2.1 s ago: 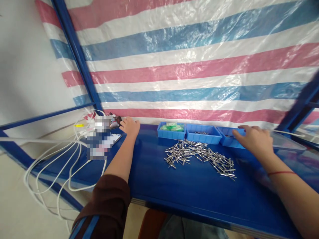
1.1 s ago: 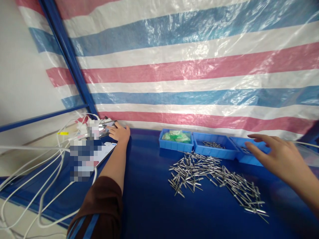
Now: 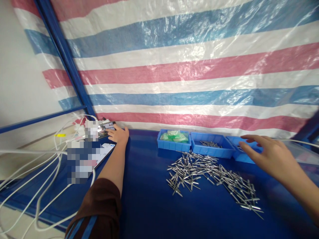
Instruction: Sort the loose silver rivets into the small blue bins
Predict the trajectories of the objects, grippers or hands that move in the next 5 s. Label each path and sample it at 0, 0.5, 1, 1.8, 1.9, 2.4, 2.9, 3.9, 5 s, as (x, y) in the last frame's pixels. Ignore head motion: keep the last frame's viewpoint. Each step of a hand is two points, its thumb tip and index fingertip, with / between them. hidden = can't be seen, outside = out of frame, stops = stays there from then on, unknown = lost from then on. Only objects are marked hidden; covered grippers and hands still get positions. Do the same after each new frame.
silver rivet: hidden hidden hidden (211, 160) (211, 160) (208, 158) (206, 155) (222, 148) hidden
left hand: (125, 128)/(115, 126) (126, 127)/(116, 126) (146, 111)/(139, 102) (207, 164)/(205, 166) (208, 163)/(208, 167) (211, 164)/(209, 162) (203, 157)/(200, 153) (202, 161)/(202, 162) (206, 158)/(202, 155)
right hand: (240, 142)/(241, 139) (223, 152)/(221, 148) (196, 179)/(190, 172) (211, 159)/(210, 159) (212, 158)/(209, 157) (210, 159)/(209, 157) (212, 156)/(208, 158) (228, 150)/(222, 149) (214, 158)/(209, 156)

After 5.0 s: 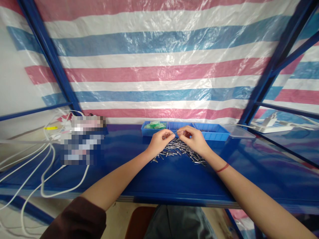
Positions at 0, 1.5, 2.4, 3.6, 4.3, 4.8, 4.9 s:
silver rivet: (176, 133) (174, 134) (187, 124) hidden hidden hidden hidden
silver rivet: hidden hidden hidden (172, 136) (174, 133) (202, 120) hidden
left hand: (175, 136)/(173, 135) (173, 136)/(173, 139) (171, 138)/(172, 133) (173, 137)/(172, 132) (171, 133)/(170, 134) (171, 143)/(173, 143) (171, 145)/(172, 146)
right hand: (178, 134)/(177, 134) (175, 134)/(174, 134) (192, 127)/(189, 129) (173, 138)/(173, 143) (176, 133)/(174, 134) (204, 120)/(202, 122) (207, 121)/(207, 124)

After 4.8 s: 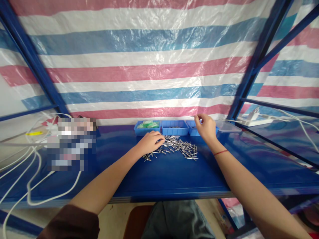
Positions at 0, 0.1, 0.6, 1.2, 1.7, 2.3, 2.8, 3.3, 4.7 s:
left hand: (164, 141)/(166, 141) (164, 143)/(165, 144) (165, 144)/(164, 145) (166, 136)/(167, 138) (165, 135)/(165, 135) (167, 147)/(166, 147) (170, 149)/(168, 149) (167, 141)/(167, 144) (162, 145)/(164, 145)
right hand: (195, 117)/(193, 119) (197, 118)/(197, 121) (177, 131)/(176, 134) (167, 136)/(166, 136) (169, 134)/(167, 135) (198, 122)/(198, 122) (178, 133)/(176, 135) (171, 144)/(168, 144) (196, 118)/(197, 119)

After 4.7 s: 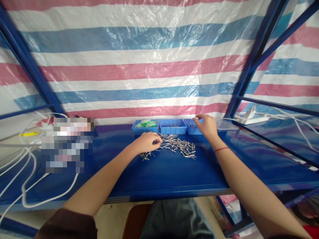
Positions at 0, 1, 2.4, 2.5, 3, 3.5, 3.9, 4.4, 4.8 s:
silver rivet: hidden hidden hidden hidden (165, 136) (165, 131) (169, 127) hidden hidden
left hand: (160, 144)/(161, 145) (165, 136)/(164, 133) (166, 145)/(165, 147) (166, 144)/(164, 146) (164, 135)/(165, 134) (163, 133)/(164, 133) (162, 134)/(165, 133) (166, 144)/(165, 146) (164, 143)/(164, 144)
right hand: (194, 117)/(194, 117) (165, 137)/(165, 139) (192, 120)/(192, 119) (186, 122)/(185, 123) (166, 138)/(165, 141) (166, 133)/(166, 134) (173, 126)/(173, 128) (193, 121)/(193, 119) (171, 140)/(170, 142)

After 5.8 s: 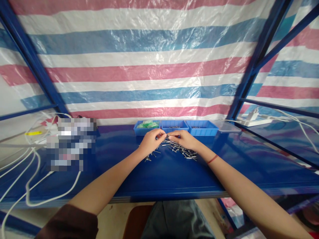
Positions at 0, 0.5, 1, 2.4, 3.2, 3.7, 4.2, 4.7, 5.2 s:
left hand: (166, 135)/(166, 137) (166, 139)/(167, 139) (166, 143)/(165, 145) (165, 136)/(166, 131) (157, 162)/(156, 143) (170, 152)/(171, 138) (168, 133)/(170, 129) (171, 136)/(171, 134) (170, 133)/(170, 132)
right hand: (169, 137)/(164, 138) (169, 133)/(170, 135) (194, 120)/(195, 116) (184, 124)/(182, 127) (186, 160)/(186, 138) (171, 153)/(168, 139) (169, 136)/(167, 137) (173, 132)/(172, 132) (171, 133)/(170, 135)

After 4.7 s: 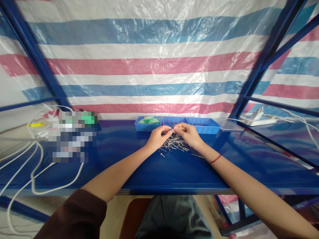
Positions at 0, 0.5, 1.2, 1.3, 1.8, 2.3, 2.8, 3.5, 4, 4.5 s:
silver rivet: (173, 129) (173, 128) (188, 117) hidden hidden hidden hidden hidden hidden hidden
silver rivet: hidden hidden hidden hidden hidden hidden (174, 133) (173, 127) (173, 129) (179, 119)
left hand: (172, 132)/(172, 130) (171, 129)/(172, 128) (169, 132)/(170, 130) (169, 135)/(171, 135) (173, 142)/(172, 143) (175, 139)/(173, 140) (173, 133)/(173, 134) (171, 131)/(172, 132) (173, 132)/(174, 131) (171, 130)/(170, 126)
right hand: (174, 128)/(173, 128) (172, 129)/(171, 132) (189, 119)/(187, 118) (193, 118)/(193, 116) (180, 128)/(178, 126) (178, 136)/(174, 138) (175, 132)/(175, 136) (175, 128)/(175, 128) (174, 130)/(175, 130) (182, 122)/(182, 126)

